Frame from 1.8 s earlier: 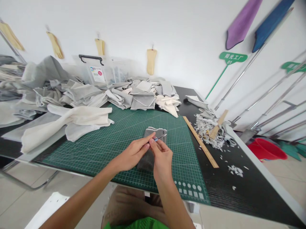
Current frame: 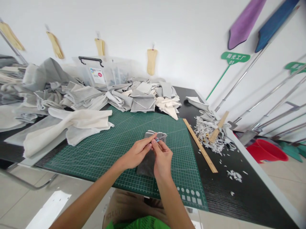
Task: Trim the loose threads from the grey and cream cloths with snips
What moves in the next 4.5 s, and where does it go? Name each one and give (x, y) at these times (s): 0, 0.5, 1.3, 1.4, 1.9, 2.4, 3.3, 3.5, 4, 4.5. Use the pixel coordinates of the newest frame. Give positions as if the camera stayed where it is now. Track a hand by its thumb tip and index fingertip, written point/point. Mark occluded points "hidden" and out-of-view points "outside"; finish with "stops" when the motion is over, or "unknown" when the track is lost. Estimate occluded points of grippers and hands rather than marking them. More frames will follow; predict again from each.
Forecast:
blue thread snips: (157, 139) (154, 142) (155, 143) (156, 143) (157, 145) (157, 144) (157, 144) (158, 144) (158, 146) (160, 143)
left hand: (152, 145)/(157, 134) (149, 148)/(153, 137) (150, 149)/(155, 137) (150, 149)/(155, 138) (150, 150)/(155, 139) (152, 149)/(157, 138) (152, 150)/(157, 139) (152, 150)/(157, 138) (152, 152)/(157, 140) (155, 148)/(160, 138)
right hand: (153, 141)/(153, 138) (151, 144)/(151, 142) (152, 144)/(151, 142) (152, 145)/(151, 142) (152, 146)/(153, 143) (153, 145)/(154, 142) (153, 146)/(154, 143) (154, 146)/(154, 143) (154, 147)/(154, 146) (157, 144)/(157, 142)

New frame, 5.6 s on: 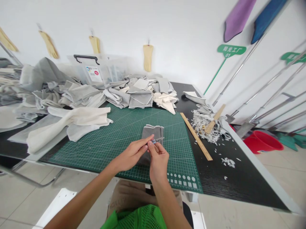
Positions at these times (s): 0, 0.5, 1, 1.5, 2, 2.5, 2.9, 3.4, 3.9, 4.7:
left hand: (147, 147)/(153, 135) (150, 141)/(154, 130) (146, 147)/(152, 136) (147, 141)/(153, 133) (150, 143)/(155, 133) (150, 149)/(155, 138) (149, 148)/(155, 138) (148, 149)/(155, 138) (148, 149)/(154, 139) (146, 144)/(151, 137)
right hand: (149, 143)/(149, 142) (151, 138)/(152, 136) (148, 142)/(148, 141) (150, 143)/(152, 141) (153, 145)/(154, 138) (152, 144)/(152, 142) (151, 144)/(151, 142) (150, 145)/(150, 143) (150, 146)/(151, 144) (148, 147)/(151, 141)

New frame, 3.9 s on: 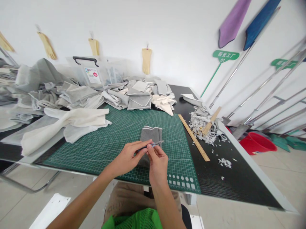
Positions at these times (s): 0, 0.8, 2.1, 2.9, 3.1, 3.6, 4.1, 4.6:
blue thread snips: (153, 144) (150, 144) (153, 146) (150, 148) (151, 147) (152, 149) (150, 149) (148, 149)
left hand: (147, 150)/(153, 139) (145, 145)/(150, 137) (147, 152)/(153, 140) (145, 146)/(150, 140) (145, 147)/(150, 140) (146, 152)/(151, 142) (143, 153)/(148, 142) (142, 153)/(147, 143)

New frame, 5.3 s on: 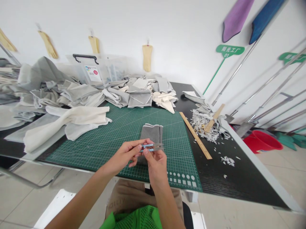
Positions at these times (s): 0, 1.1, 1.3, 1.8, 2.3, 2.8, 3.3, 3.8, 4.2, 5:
blue thread snips: (150, 148) (153, 138) (155, 134) (146, 125) (155, 140) (145, 139) (106, 141) (108, 146) (111, 147) (113, 139)
dark grey folded cloth: (150, 144) (150, 144) (150, 144) (150, 144) (150, 144) (150, 144) (148, 144) (147, 136) (116, 101) (86, 116)
left hand: (143, 145)/(149, 140) (149, 142)/(152, 134) (150, 137)/(153, 129) (142, 127)/(145, 122) (150, 142)/(154, 135) (141, 145)/(146, 133) (109, 145)/(113, 139) (109, 148)/(113, 142) (108, 150)/(114, 146) (111, 140)/(117, 144)
right hand: (145, 150)/(149, 142) (151, 139)/(151, 138) (152, 134)/(153, 132) (144, 124)/(144, 124) (153, 139)/(152, 137) (143, 137)/(142, 136) (142, 147)/(153, 131) (148, 130)/(152, 121) (113, 96)/(116, 87) (141, 115)/(141, 113)

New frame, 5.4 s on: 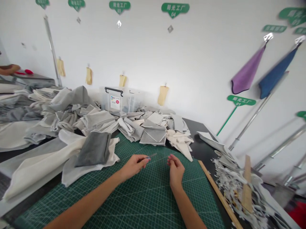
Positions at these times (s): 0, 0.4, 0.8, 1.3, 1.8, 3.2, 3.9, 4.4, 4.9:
blue thread snips: (148, 158) (148, 164) (147, 167) (178, 194) (171, 190) (193, 210) (187, 207) (190, 207) (189, 205)
light grey cloth with white edging: (154, 135) (152, 134) (163, 126) (180, 212) stops
left hand: (150, 160)/(151, 164) (149, 166)/(151, 169) (148, 170)/(152, 172) (181, 198)/(183, 198) (175, 193)/(177, 189) (196, 217)/(199, 210) (190, 213)/(193, 207) (192, 213)/(196, 204) (192, 212)/(196, 203)
right hand: (172, 158)/(170, 154) (157, 130)/(156, 124) (173, 118)/(167, 114) outside (203, 189)/(199, 187) (212, 190)/(209, 185) outside outside outside

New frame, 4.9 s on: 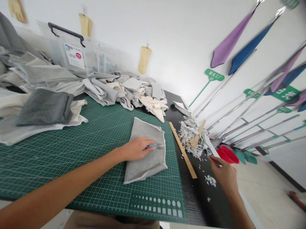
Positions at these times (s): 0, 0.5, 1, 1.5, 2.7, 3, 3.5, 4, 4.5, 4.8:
blue thread snips: (153, 146) (152, 144) (144, 132) (143, 130) (143, 130) (143, 130) (138, 126) (139, 126) stops
left hand: (154, 149)/(159, 144) (154, 146)/(157, 143) (145, 134)/(147, 132) (144, 131)/(145, 129) (144, 133)/(147, 129) (144, 133)/(146, 129) (139, 127)/(141, 124) (140, 128)/(143, 124) stops
right hand: (211, 160)/(210, 158) (195, 158)/(195, 153) (167, 140)/(165, 139) (171, 140)/(170, 138) (169, 141)/(168, 139) (169, 141)/(168, 139) (140, 156)/(138, 151) (138, 154)/(135, 158) (178, 136)/(176, 139) (200, 136)/(200, 135)

